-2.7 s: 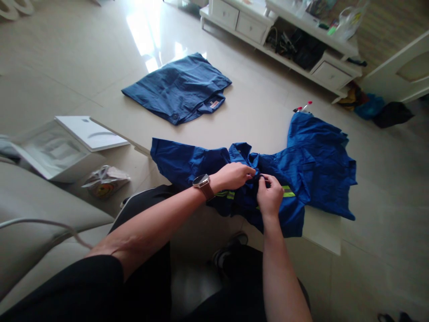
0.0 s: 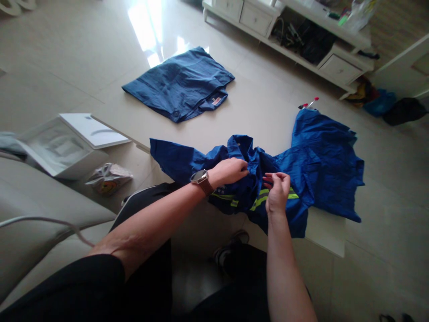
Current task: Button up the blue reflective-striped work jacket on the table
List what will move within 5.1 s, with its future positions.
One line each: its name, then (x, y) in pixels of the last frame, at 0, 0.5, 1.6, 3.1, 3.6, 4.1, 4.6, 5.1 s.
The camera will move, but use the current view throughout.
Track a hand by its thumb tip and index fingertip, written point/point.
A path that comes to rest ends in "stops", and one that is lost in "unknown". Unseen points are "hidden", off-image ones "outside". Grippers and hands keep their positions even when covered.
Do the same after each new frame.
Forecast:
blue work jacket with reflective stripes: (249, 191) (237, 188) (225, 187) (243, 161) (240, 155) (243, 155) (242, 150) (240, 152)
left hand: (246, 172)/(243, 174) (206, 166)/(208, 164) (206, 155)/(207, 157) outside (211, 178)/(212, 157) (215, 178)/(214, 157) (213, 172)/(213, 156) (221, 160)/(222, 141)
right hand: (273, 174)/(275, 175) (262, 182)/(264, 180) (261, 189)/(254, 182) outside (260, 196)/(265, 187) (279, 194)/(273, 190) (246, 198)/(245, 185) (255, 182)/(256, 172)

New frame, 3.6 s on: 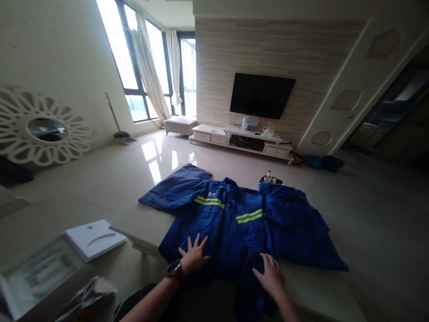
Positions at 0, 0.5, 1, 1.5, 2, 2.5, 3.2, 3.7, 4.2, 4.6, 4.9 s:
blue work jacket with reflective stripes: (228, 230) (230, 230) (228, 225) (228, 227) (229, 225) (230, 226) (230, 223) (229, 221) (228, 222) (227, 225) (225, 232)
left hand: (208, 261)/(206, 239) (211, 261)/(208, 238) (209, 254)/(207, 237) (214, 239)/(212, 221) (217, 256)/(216, 246) (220, 255)/(219, 248) (222, 260)/(215, 261) (218, 253)/(216, 259) (218, 260)/(219, 248) (216, 257)/(219, 255) (211, 264)/(214, 263)
right hand: (258, 270)/(260, 257) (269, 260)/(265, 258) (244, 276)/(240, 260) (249, 254)/(247, 242) (225, 291)/(217, 275) (223, 292)/(221, 283) (248, 253)/(248, 249) (256, 248)/(259, 244) (257, 246)/(260, 243) (253, 245)/(255, 240) (240, 264)/(241, 259)

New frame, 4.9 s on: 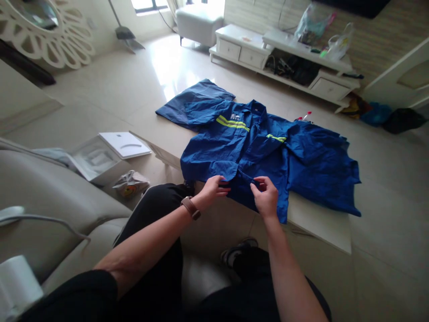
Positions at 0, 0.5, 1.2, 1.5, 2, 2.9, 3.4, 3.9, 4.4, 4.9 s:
left hand: (223, 178)/(225, 178) (238, 182)/(236, 179) (241, 190)/(243, 183) (241, 191)/(245, 185) (242, 193)/(249, 186) (247, 185)/(243, 184) (229, 178)/(229, 179) (235, 181)/(241, 178) (236, 177)/(247, 177) (232, 176)/(238, 177)
right hand: (252, 183)/(254, 181) (257, 187)/(257, 186) (245, 187)/(243, 185) (243, 188)/(244, 187) (247, 187)/(251, 188) (250, 185)/(251, 187) (236, 204)/(230, 200) (244, 206)/(240, 200) (246, 188)/(245, 179) (248, 183)/(247, 184)

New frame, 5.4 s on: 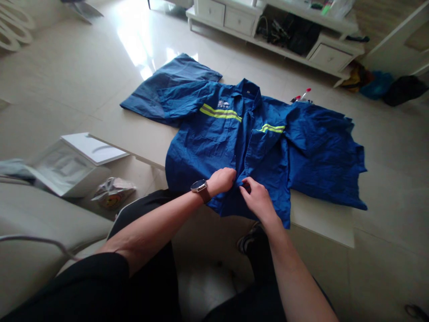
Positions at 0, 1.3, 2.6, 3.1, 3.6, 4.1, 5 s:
left hand: (230, 182)/(233, 182) (233, 181)/(237, 183) (232, 176)/(239, 178) (234, 180)/(239, 180) (237, 181)/(240, 178) (236, 180)/(241, 170) (241, 182)/(242, 168)
right hand: (241, 187)/(240, 184) (247, 184)/(243, 185) (249, 180)/(242, 180) (243, 181)/(240, 180) (244, 181)/(242, 179) (245, 180)/(243, 180) (246, 176)/(248, 179)

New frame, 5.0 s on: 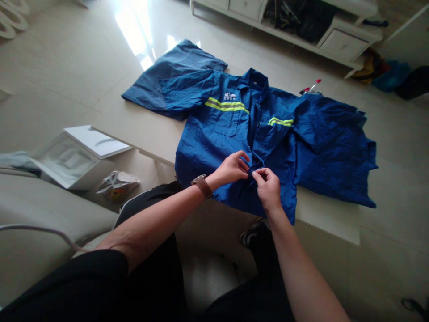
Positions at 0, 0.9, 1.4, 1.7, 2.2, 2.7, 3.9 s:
blue work jacket with reflective stripes: (245, 140) (244, 148) (244, 149) (243, 149) (242, 151) (241, 155) (241, 150)
left hand: (246, 177)/(249, 163) (237, 191)/(241, 185) (242, 181)/(241, 180) (244, 171)/(243, 171) (235, 181)/(235, 169) (235, 181)/(233, 178) (242, 169)/(246, 171)
right hand: (253, 171)/(254, 174) (255, 177)/(257, 171) (259, 177)/(262, 171) (254, 181)/(255, 177) (259, 177)/(259, 177) (257, 179)/(252, 180) (254, 174)/(249, 173)

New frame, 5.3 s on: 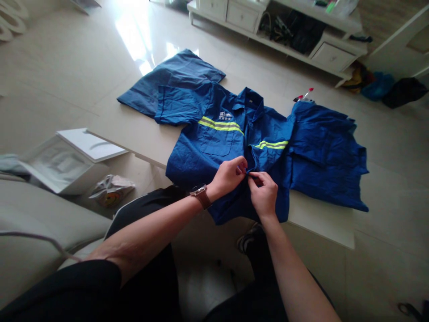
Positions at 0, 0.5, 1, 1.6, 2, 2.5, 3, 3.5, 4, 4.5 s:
left hand: (240, 175)/(245, 171) (247, 178)/(247, 170) (246, 174)/(243, 168) (246, 174)/(243, 168) (245, 173)/(240, 166) (243, 173)/(237, 165) (242, 174)/(236, 164) (242, 173)/(237, 163) (245, 177)/(242, 163) (242, 181)/(242, 168)

